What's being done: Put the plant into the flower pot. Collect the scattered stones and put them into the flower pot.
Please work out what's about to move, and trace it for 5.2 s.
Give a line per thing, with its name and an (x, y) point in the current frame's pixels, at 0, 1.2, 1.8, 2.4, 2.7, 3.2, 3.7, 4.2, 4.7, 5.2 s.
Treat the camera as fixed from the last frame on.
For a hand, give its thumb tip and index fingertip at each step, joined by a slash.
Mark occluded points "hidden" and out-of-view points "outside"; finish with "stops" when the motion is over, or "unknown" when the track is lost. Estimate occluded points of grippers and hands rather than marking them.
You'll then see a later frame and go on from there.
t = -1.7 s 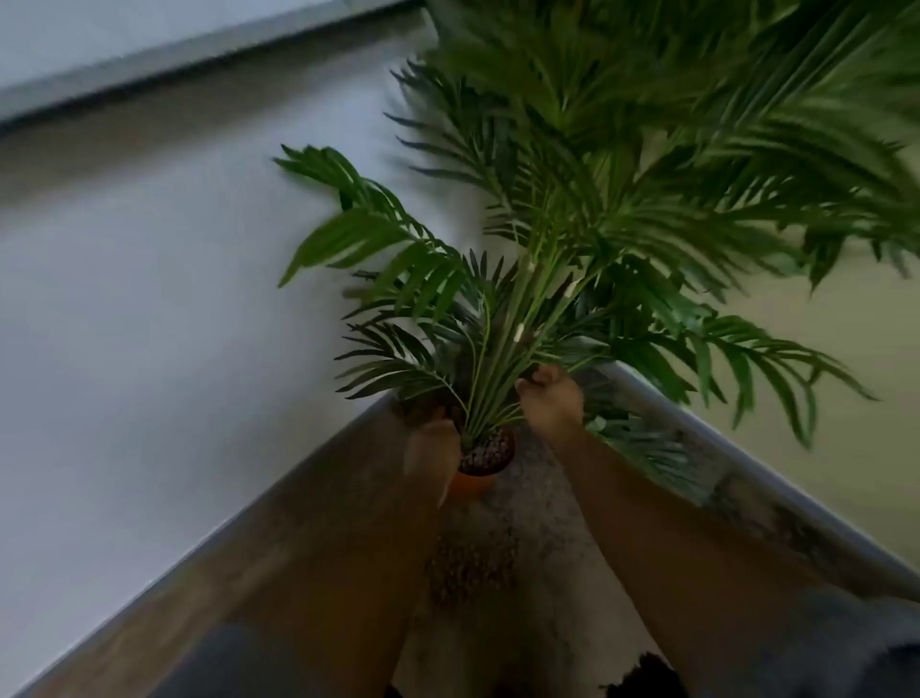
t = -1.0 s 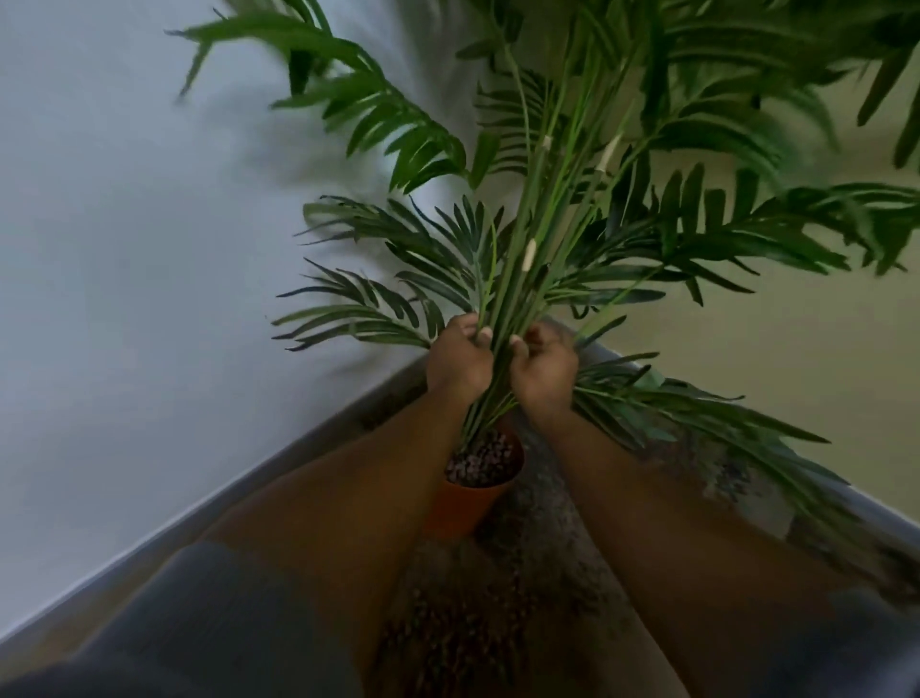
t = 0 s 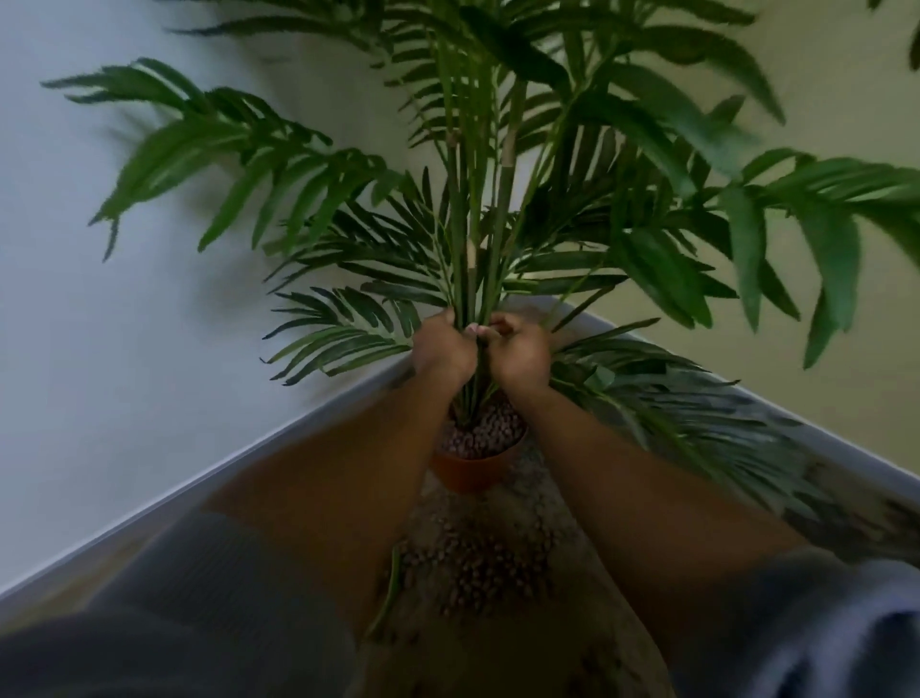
green palm plant in an orange pot: (474, 259) (454, 348) stops
small brown stones: (486, 564) (486, 564) (486, 564) (356, 551) (349, 554) (347, 559) (392, 532) (407, 473) (454, 434) (440, 576)
left hand: (476, 323)/(469, 325) (404, 446)/(414, 446) (361, 520)/(360, 520) (348, 524)/(350, 505) (339, 539)/(335, 543) (341, 538)/(337, 535) (340, 557)/(332, 536) (385, 468)/(390, 463) (425, 417)/(441, 427) (367, 477)/(372, 478)
right hand: (484, 326)/(486, 322) (430, 440)/(430, 435) (405, 535)/(405, 524) (352, 551)/(348, 520) (361, 546)/(360, 543) (362, 548)/(356, 546) (384, 513)/(377, 520) (415, 453)/(408, 454) (487, 432)/(479, 424) (415, 488)/(410, 477)

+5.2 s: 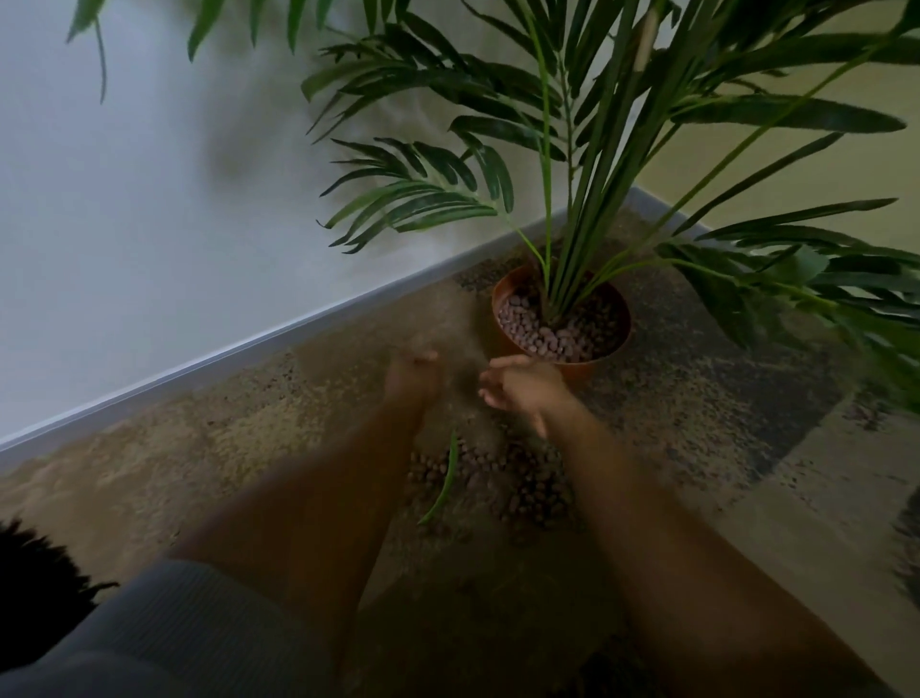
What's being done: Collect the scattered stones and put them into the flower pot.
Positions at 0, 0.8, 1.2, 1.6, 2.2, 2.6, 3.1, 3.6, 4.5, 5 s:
small brown stones: (510, 478) (455, 449) (457, 453) (456, 462) (492, 389) (540, 320) (535, 491) (535, 491) (378, 496) (383, 499)
left hand: (436, 361)/(440, 363) (430, 478)/(427, 457) (425, 466)/(435, 460) (426, 465)/(442, 461) (443, 368)/(457, 368) (496, 300)/(520, 303) (451, 319)/(470, 314) (396, 460)/(393, 451) (402, 493)/(395, 489) (398, 490)/(391, 484)
right hand: (493, 379)/(486, 367) (455, 476)/(457, 442) (456, 468)/(452, 455) (468, 455)/(464, 450) (496, 370)/(490, 366) (571, 306)/(545, 302) (530, 321)/(509, 311) (418, 459)/(416, 441) (415, 495)/(402, 464) (414, 482)/(408, 472)

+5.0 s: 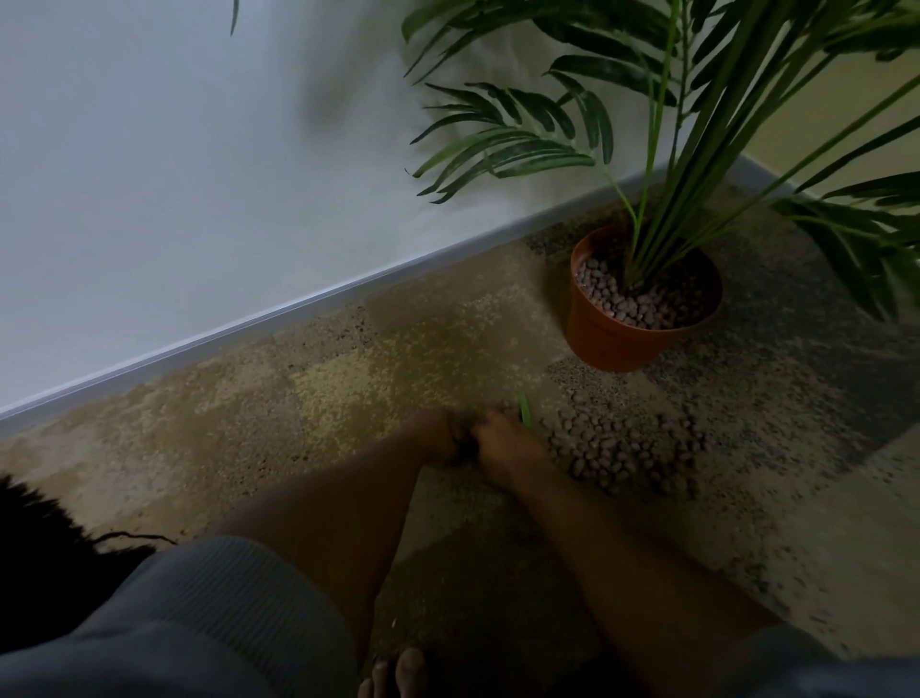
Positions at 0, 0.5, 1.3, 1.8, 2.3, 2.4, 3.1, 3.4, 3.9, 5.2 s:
small brown stones: (469, 440) (497, 418) (670, 275) (676, 480) (676, 480) (676, 480) (503, 436) (510, 429) (516, 433) (697, 299)
left hand: (463, 443)/(454, 437) (470, 402)/(483, 403) (590, 243)/(614, 249) (529, 285)/(544, 283) (492, 424)/(480, 428) (492, 432)/(475, 440) (474, 447)/(475, 428) (489, 434)/(489, 421) (493, 436)/(486, 438) (595, 252)/(622, 257)
right hand: (479, 437)/(471, 428) (503, 404)/(499, 395) (677, 268)/(641, 255) (608, 300)/(586, 296) (541, 445)/(543, 455) (536, 445)/(540, 446) (500, 421)/(496, 408) (507, 422)/(497, 411) (508, 436)/(496, 426) (660, 289)/(637, 264)

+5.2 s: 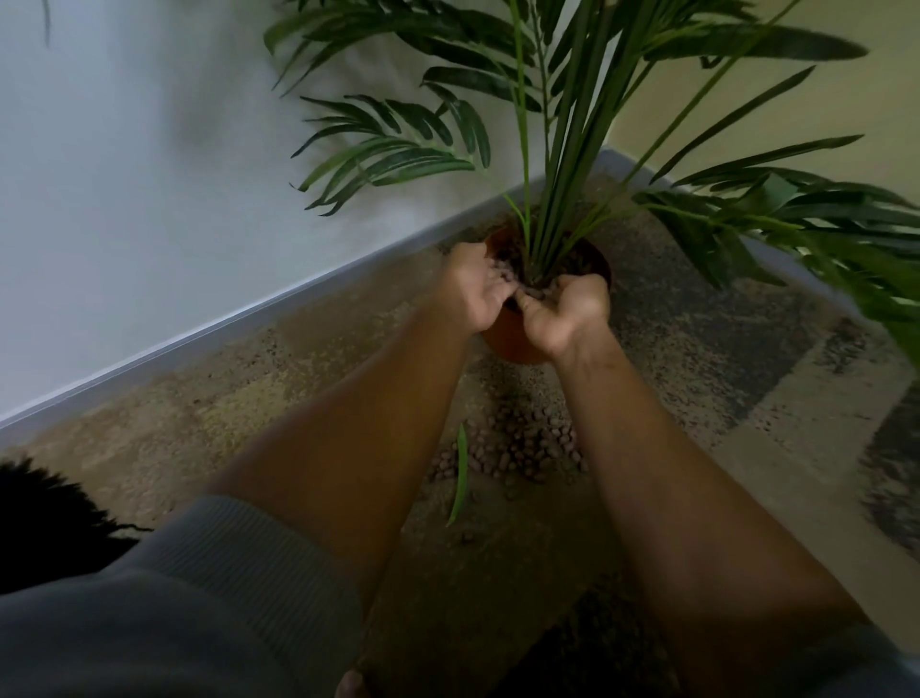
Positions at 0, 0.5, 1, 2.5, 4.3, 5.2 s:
small brown stones: (520, 284) (524, 468) (524, 468) (438, 462) (516, 445) (464, 438)
left hand: (489, 252)/(513, 255) (438, 297)/(456, 289) (430, 440)/(427, 428) (433, 446)/(434, 452) (460, 325)/(479, 322) (444, 441)/(449, 418)
right hand: (552, 281)/(531, 260) (508, 311)/(496, 304) (473, 458)/(476, 463) (450, 456)/(448, 443) (491, 347)/(480, 343) (468, 445)/(467, 406)

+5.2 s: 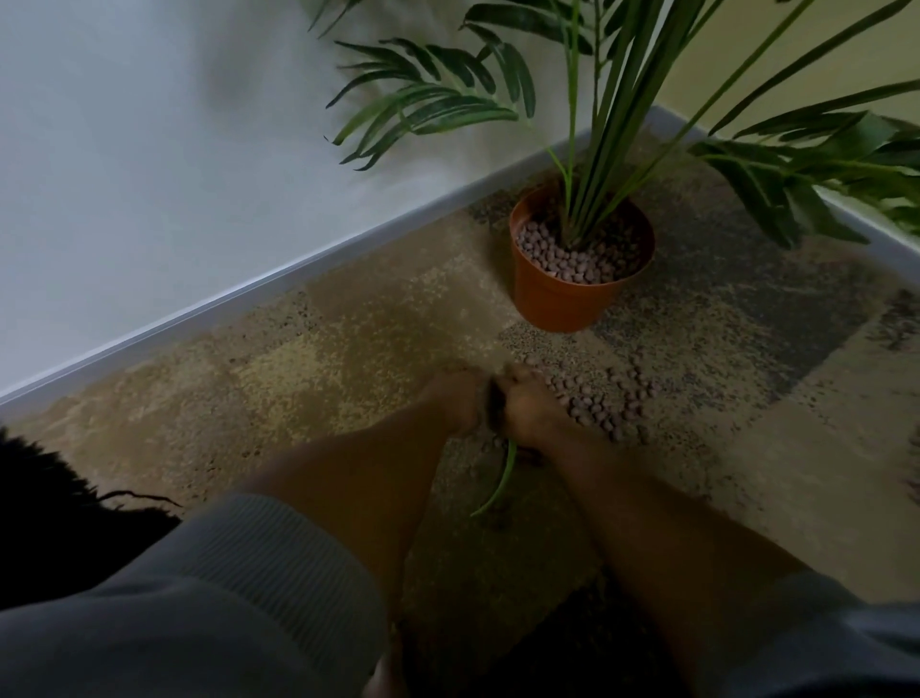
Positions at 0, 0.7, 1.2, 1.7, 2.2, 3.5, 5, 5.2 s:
small brown stones: (494, 403) (489, 418) (493, 424) (490, 427) (506, 418) (568, 254) (519, 455) (515, 460)
narrow green leaf: (505, 478) (505, 478) (505, 478) (505, 478) (528, 489) (533, 478) hidden hidden
left hand: (474, 406)/(479, 383) (472, 432)/(471, 426) (489, 501)/(481, 415) (484, 454)/(476, 439) (486, 441)/(483, 431) (525, 219)/(546, 214) (496, 484)/(498, 455) (494, 478)/(490, 457)
right hand: (498, 411)/(497, 373) (497, 441)/(484, 420) (499, 438)/(489, 420) (492, 429)/(485, 417) (508, 412)/(510, 397) (605, 245)/(575, 229) (521, 469)/(513, 449) (513, 450)/(502, 458)

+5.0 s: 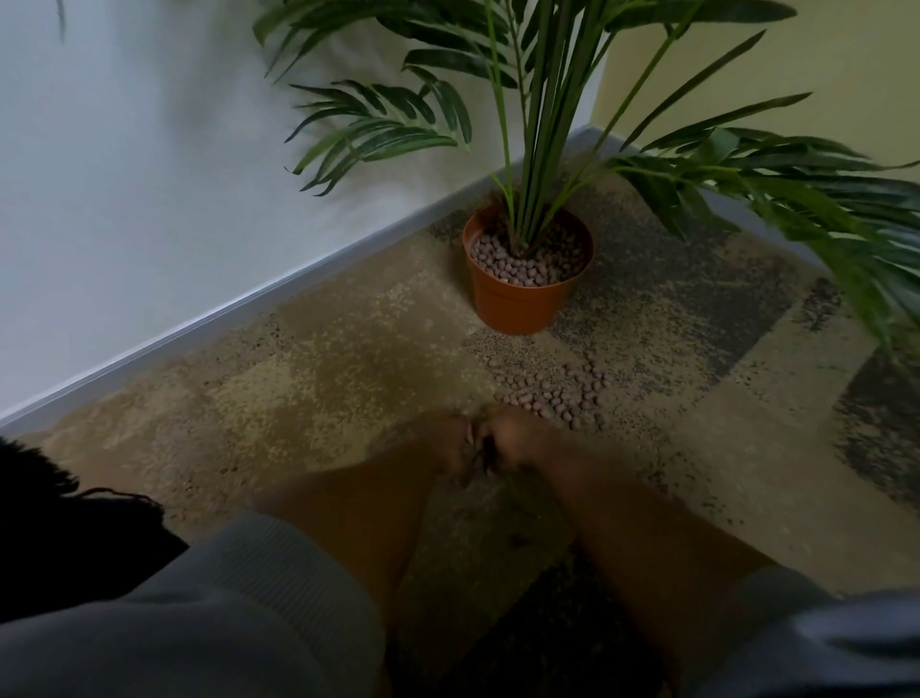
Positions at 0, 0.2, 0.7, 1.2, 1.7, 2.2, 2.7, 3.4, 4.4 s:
small brown stones: (484, 448) (481, 452) (476, 425) (492, 462) (510, 498) (501, 456) (513, 416) (528, 295) (527, 414)
narrow green leaf: hidden hidden (505, 474) (493, 437) (490, 474) (493, 477) stops
left hand: (466, 478)/(467, 451) (464, 472)/(460, 454) (456, 431)/(453, 446) (482, 460)/(473, 456) (472, 459)/(472, 464) (452, 491)/(456, 484) (480, 499)/(467, 502) (448, 285)/(469, 284) (488, 318)/(494, 313)
right hand: (489, 461)/(481, 445) (479, 444)/(470, 452) (480, 426)/(475, 417) (494, 494)/(487, 486) (521, 543)/(514, 533) (488, 456)/(474, 451) (511, 394)/(497, 404) (548, 278)/(521, 273) (521, 342)/(515, 338)

